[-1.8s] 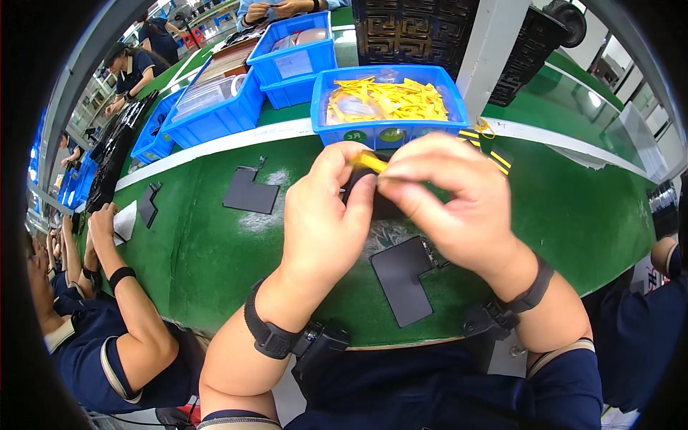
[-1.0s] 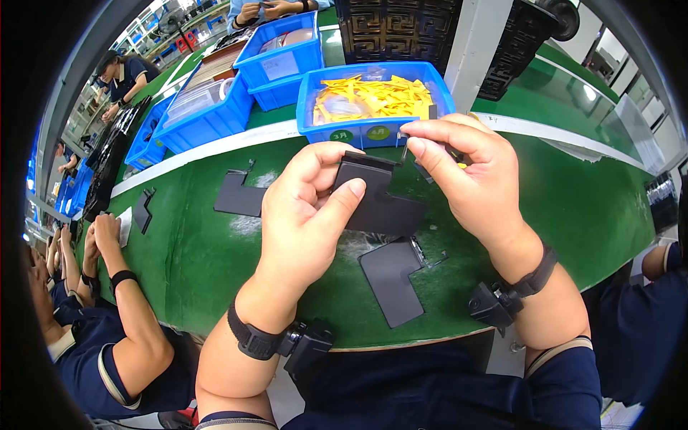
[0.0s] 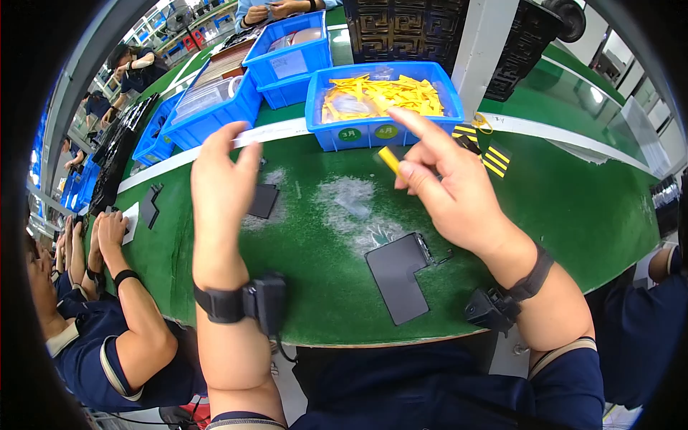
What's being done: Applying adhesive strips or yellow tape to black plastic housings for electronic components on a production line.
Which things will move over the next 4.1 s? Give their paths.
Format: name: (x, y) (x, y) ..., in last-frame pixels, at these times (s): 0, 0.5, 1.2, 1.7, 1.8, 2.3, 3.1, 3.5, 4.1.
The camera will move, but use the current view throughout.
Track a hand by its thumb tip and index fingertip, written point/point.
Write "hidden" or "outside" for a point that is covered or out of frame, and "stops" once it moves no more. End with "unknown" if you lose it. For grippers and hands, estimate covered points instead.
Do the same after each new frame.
black L-shaped plastic housing: (397, 274) (397, 274) (399, 255) (392, 230) (392, 231) (394, 230) (378, 209) (383, 214) (388, 204)
yellow-backed adhesive strip: (390, 161) (405, 162) (400, 179) (398, 187) (396, 188) (384, 180) (372, 161) stops
left hand: (259, 151)/(256, 134) (350, 190)/(348, 176) (400, 231)/(398, 211) (383, 200)/(383, 180) (384, 200)/(382, 179) (388, 202)/(385, 184) (365, 178)/(364, 155) (376, 186)/(370, 148) (377, 186)/(370, 156)
right hand: (411, 167)/(395, 112) (414, 156)/(412, 155) (407, 167)/(402, 157) (407, 175)/(401, 167) (406, 177)/(400, 168) (400, 182)/(399, 167) (404, 186)/(405, 179) (410, 176)/(413, 166) (410, 169)/(415, 165)

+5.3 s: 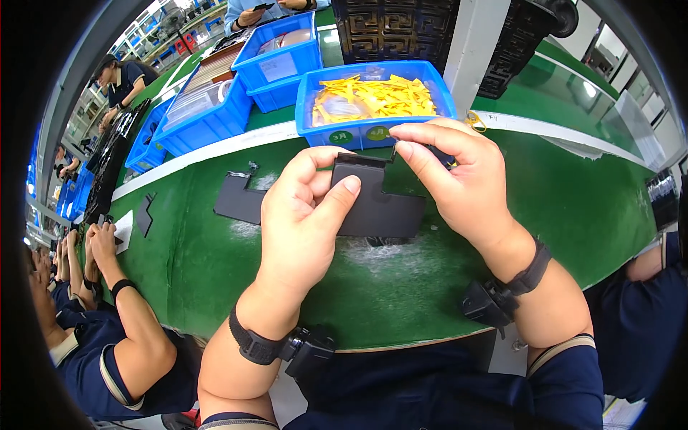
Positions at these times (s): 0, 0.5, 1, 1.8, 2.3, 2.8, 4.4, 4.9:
black L-shaped plastic housing: (372, 203) (370, 206) (240, 200) stops
left hand: (353, 180)/(349, 154) (348, 180)/(347, 154) (245, 153)/(234, 138) (367, 210)/(372, 191) (368, 220)/(372, 203) (316, 197)/(327, 178) unknown
right hand: (404, 148)/(399, 134) (403, 149)/(399, 145) (459, 131)/(455, 120) (450, 167)/(450, 164) (475, 163)/(465, 149) (462, 183)/(472, 132) unknown

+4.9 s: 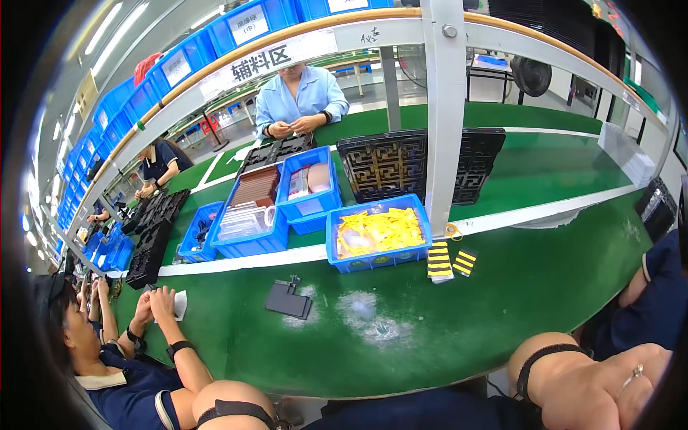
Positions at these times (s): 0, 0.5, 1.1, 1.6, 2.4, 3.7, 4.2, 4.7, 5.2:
blue bin with label and pinkish sheets: (308, 185) (308, 185) (308, 185) (309, 182) (265, 175) (261, 182) stops

